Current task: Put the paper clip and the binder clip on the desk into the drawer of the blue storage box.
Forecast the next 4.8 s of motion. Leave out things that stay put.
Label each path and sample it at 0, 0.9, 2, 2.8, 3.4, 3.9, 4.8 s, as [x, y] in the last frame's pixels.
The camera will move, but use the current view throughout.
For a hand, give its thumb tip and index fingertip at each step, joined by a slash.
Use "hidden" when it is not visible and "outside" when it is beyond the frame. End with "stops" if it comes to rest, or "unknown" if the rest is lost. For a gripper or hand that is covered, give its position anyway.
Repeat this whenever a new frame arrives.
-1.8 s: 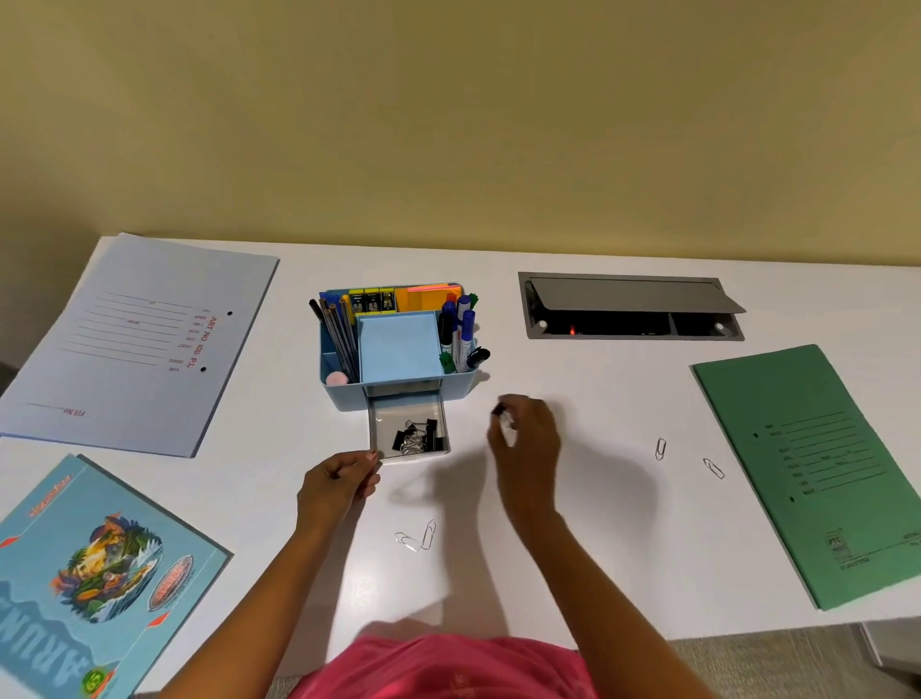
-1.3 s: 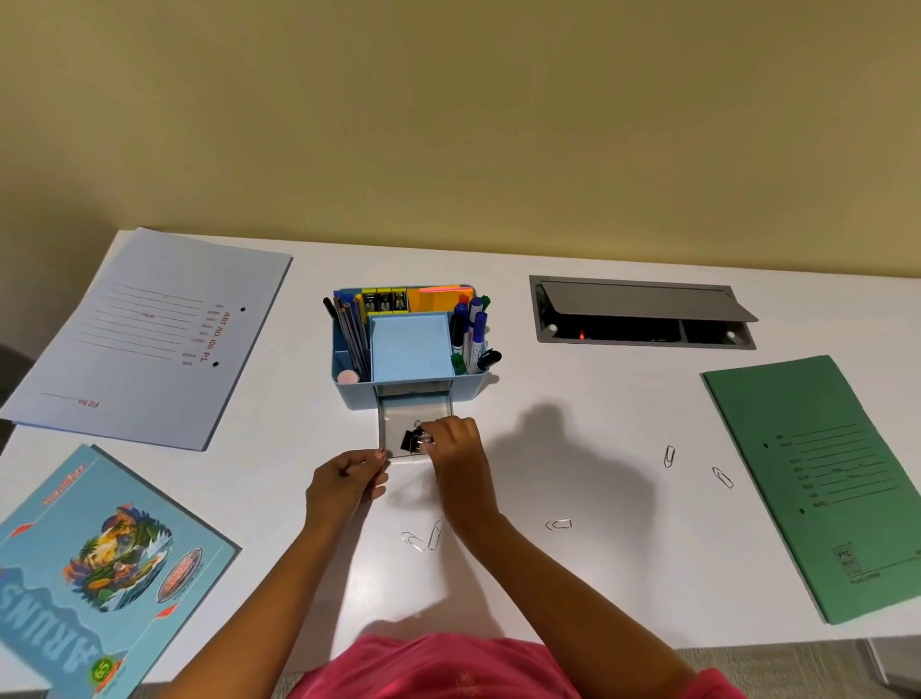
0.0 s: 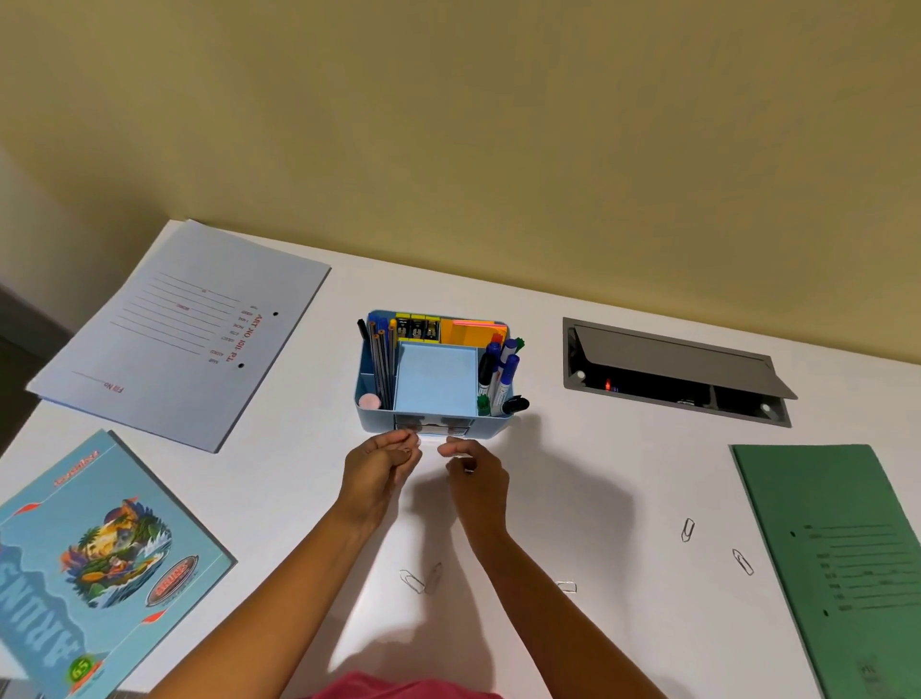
clear plastic drawer: [432, 421] [436, 440] [435, 454] [435, 456] [427, 454] [436, 454] [435, 452]
silver paper clip: [433, 576] [433, 576] [433, 576] [406, 585] [437, 455] [438, 464] [438, 464]
silver paper clip: [412, 581] [412, 581] [412, 581] [412, 581] [412, 581] [412, 581] [425, 506]
left hand: [410, 456]/[410, 433] [397, 431]/[415, 445] [398, 461]/[410, 479] stops
right hand: [460, 469]/[442, 454] [426, 478]/[423, 458] [446, 569]/[448, 560] [408, 586]/[414, 574] [452, 456]/[450, 459] [423, 534]/[420, 532] [437, 499]/[439, 503]

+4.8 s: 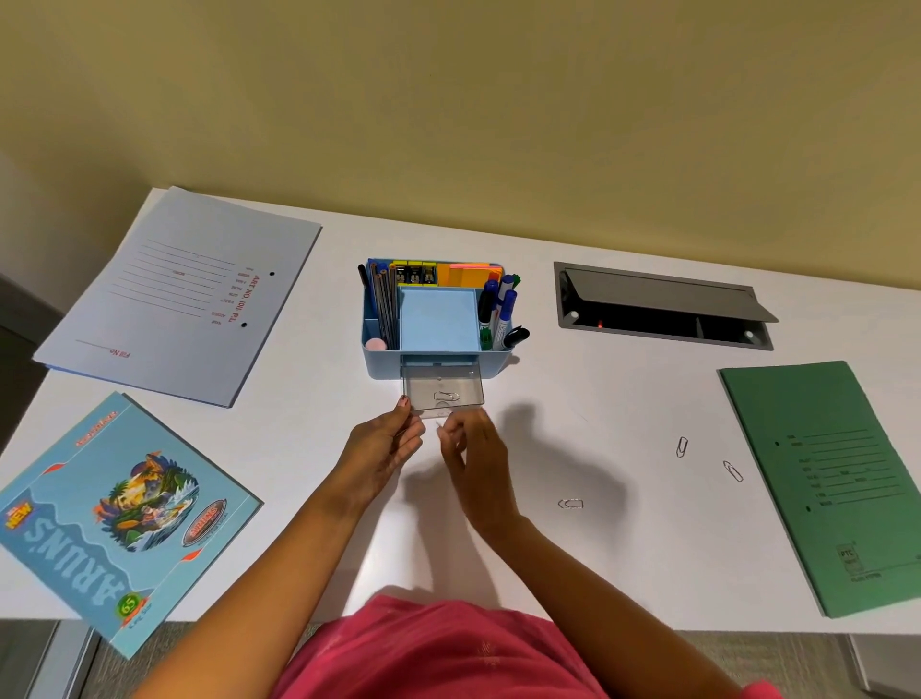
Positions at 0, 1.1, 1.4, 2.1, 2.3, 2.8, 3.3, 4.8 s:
silver paper clip: [570, 503] [573, 500] [569, 487] [537, 445] [475, 398] [442, 383] hidden hidden
silver paper clip: [732, 471] [732, 471] [732, 471] [732, 471] [732, 471] [732, 471] [732, 471] [478, 385]
right hand: [448, 428]/[450, 431] [579, 508]/[575, 501] [593, 508]/[573, 496] [554, 477]/[533, 449] [498, 403]/[481, 401] [454, 385]/[449, 373] [687, 458]/[705, 435] [495, 388]/[478, 386]

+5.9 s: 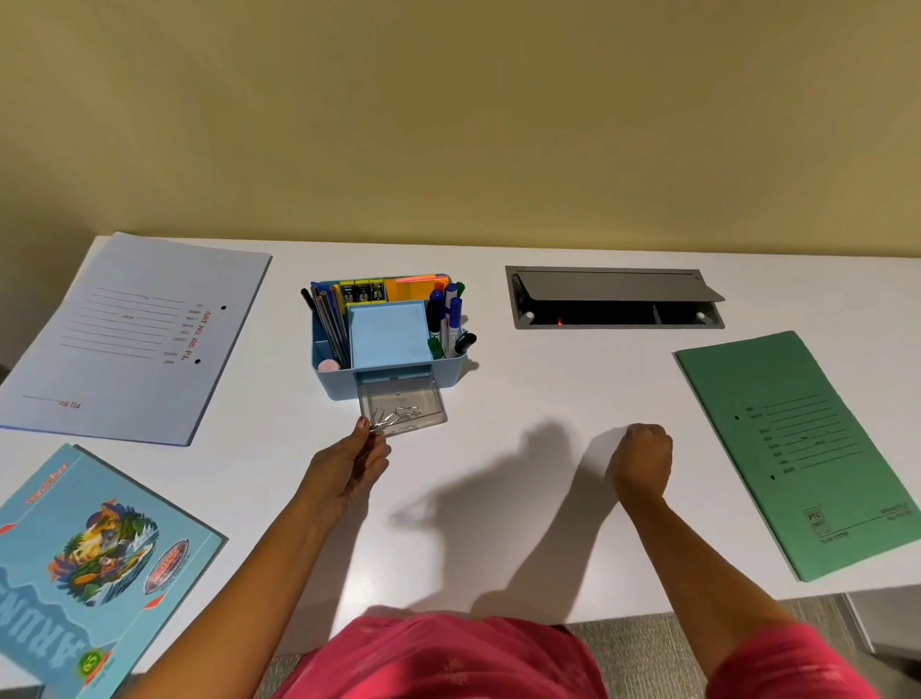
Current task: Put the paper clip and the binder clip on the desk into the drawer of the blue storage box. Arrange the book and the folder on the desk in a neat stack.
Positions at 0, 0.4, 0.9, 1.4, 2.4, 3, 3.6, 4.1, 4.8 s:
blue desk organizer: [389, 337] [389, 337] [389, 337] [389, 337] [389, 337] [389, 337] [389, 337] [389, 334] [375, 301]
clear drawer of binder clips: hidden hidden hidden hidden hidden hidden hidden [391, 380] [377, 349]
clear plastic drawer: [401, 405] [402, 404] [403, 405] [403, 403] [398, 400] [393, 381] [390, 372] [390, 371] [376, 341]
silver paper clip: [619, 440] [612, 443] [598, 443] [486, 408] hidden hidden hidden hidden hidden
left hand: [367, 418]/[384, 434] [369, 417]/[384, 434] [368, 418]/[383, 435] [370, 419]/[382, 435] [359, 409]/[373, 423] [353, 384]/[370, 385] [354, 363]/[367, 372] [308, 348]/[308, 354] [298, 325]/[313, 337]
right hand: [632, 462]/[628, 448] [625, 461]/[630, 449] [593, 445]/[607, 449] [494, 409]/[484, 411] [455, 423]/[451, 398] [437, 410]/[434, 383] [414, 367]/[416, 357] [461, 348]/[467, 348] [443, 320]/[441, 327]

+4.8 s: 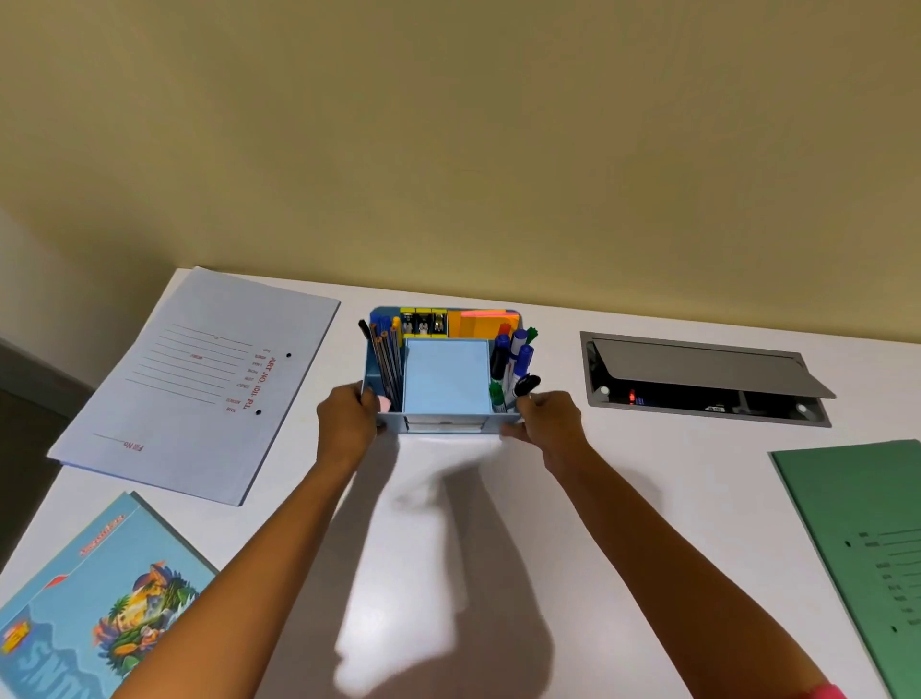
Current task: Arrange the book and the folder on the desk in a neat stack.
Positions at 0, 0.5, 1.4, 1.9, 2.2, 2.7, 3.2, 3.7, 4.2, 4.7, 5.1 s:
blue desk organizer: [446, 372] [402, 308] [391, 303] stops
clear drawer of binder clips: [445, 428] [399, 358] [390, 353] stops
clear plastic drawer: [445, 419] [399, 347] [389, 340] stops
light blue illustrated book: [115, 613] [115, 613] [115, 613] [115, 613] [115, 613] [115, 613] [141, 621] [160, 580] [303, 492] [470, 467] [511, 412]
left hand: [366, 394]/[379, 409] [329, 319]/[338, 327] [322, 303]/[319, 310] [324, 402]/[327, 395] [313, 506]/[320, 495] outside outside outside [193, 605]/[186, 586] [389, 493]/[405, 481] [441, 430]/[451, 424]
right hand: [517, 401]/[515, 411] [454, 334]/[463, 341] [441, 329]/[450, 335] [461, 416]/[461, 396] [439, 514]/[431, 498] [348, 600]/[323, 600] [256, 622]/[238, 604] [232, 617]/[249, 586] [337, 497]/[343, 477] [523, 494]/[517, 477] [560, 452]/[561, 446]

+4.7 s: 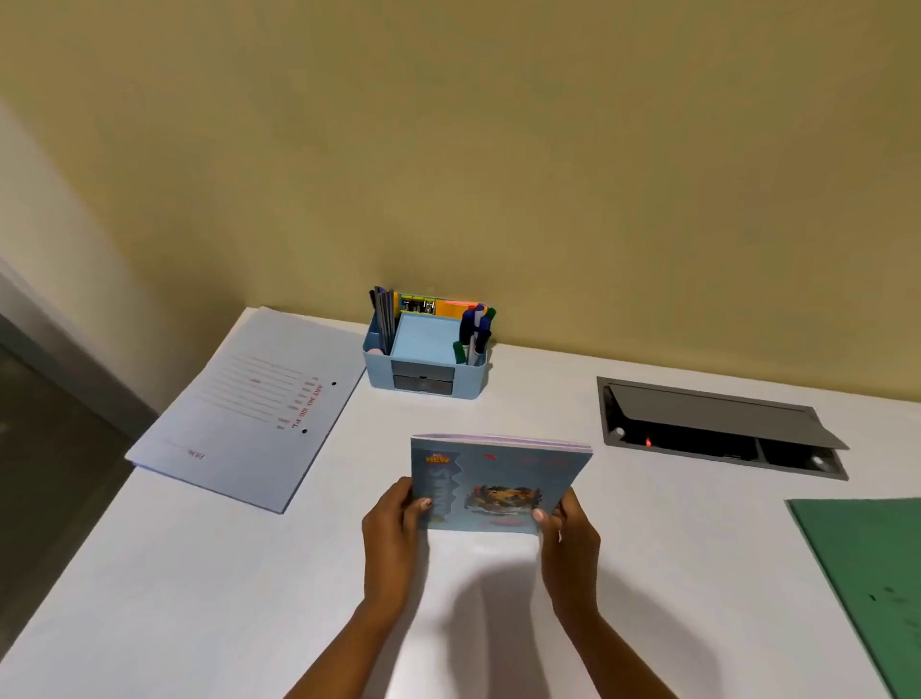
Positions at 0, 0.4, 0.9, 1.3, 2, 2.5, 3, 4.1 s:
light blue illustrated book: [494, 484] [533, 438] [551, 405] [543, 401] [544, 396] [545, 396] [537, 400] [537, 400]
pale blue folder: [259, 404] [259, 404] [259, 404] [259, 404] [259, 404] [259, 404] [259, 404] [255, 426]
left hand: [421, 501]/[436, 488] [469, 449]/[478, 443] [504, 414]/[501, 390] [499, 406]/[494, 388] [515, 474]/[496, 420] [500, 448]/[479, 417] [347, 524]/[338, 506] [282, 580]/[220, 561]
right hand: [542, 511]/[536, 494] [577, 479]/[577, 472] [596, 438]/[597, 428] [585, 427]/[590, 416] [555, 464]/[568, 429] [567, 470]/[573, 440] [427, 520]/[416, 492] [287, 527]/[269, 483]

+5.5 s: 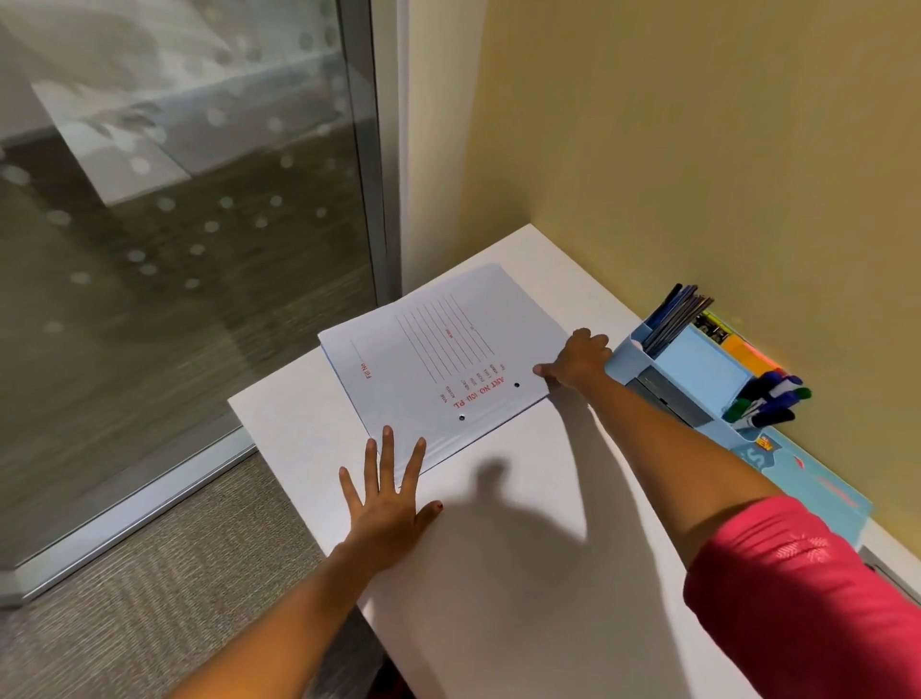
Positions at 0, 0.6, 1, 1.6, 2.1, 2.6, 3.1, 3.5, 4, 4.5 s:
pale blue folder: [446, 360] [485, 331] [657, 347] outside outside outside outside outside outside outside
left hand: [439, 498]/[418, 440] [444, 495]/[400, 434] [553, 424]/[450, 384] outside/[910, 546] outside outside outside outside outside outside
right hand: [533, 364]/[578, 342] [618, 350]/[631, 326] [773, 534]/[812, 518] outside outside outside outside outside outside outside

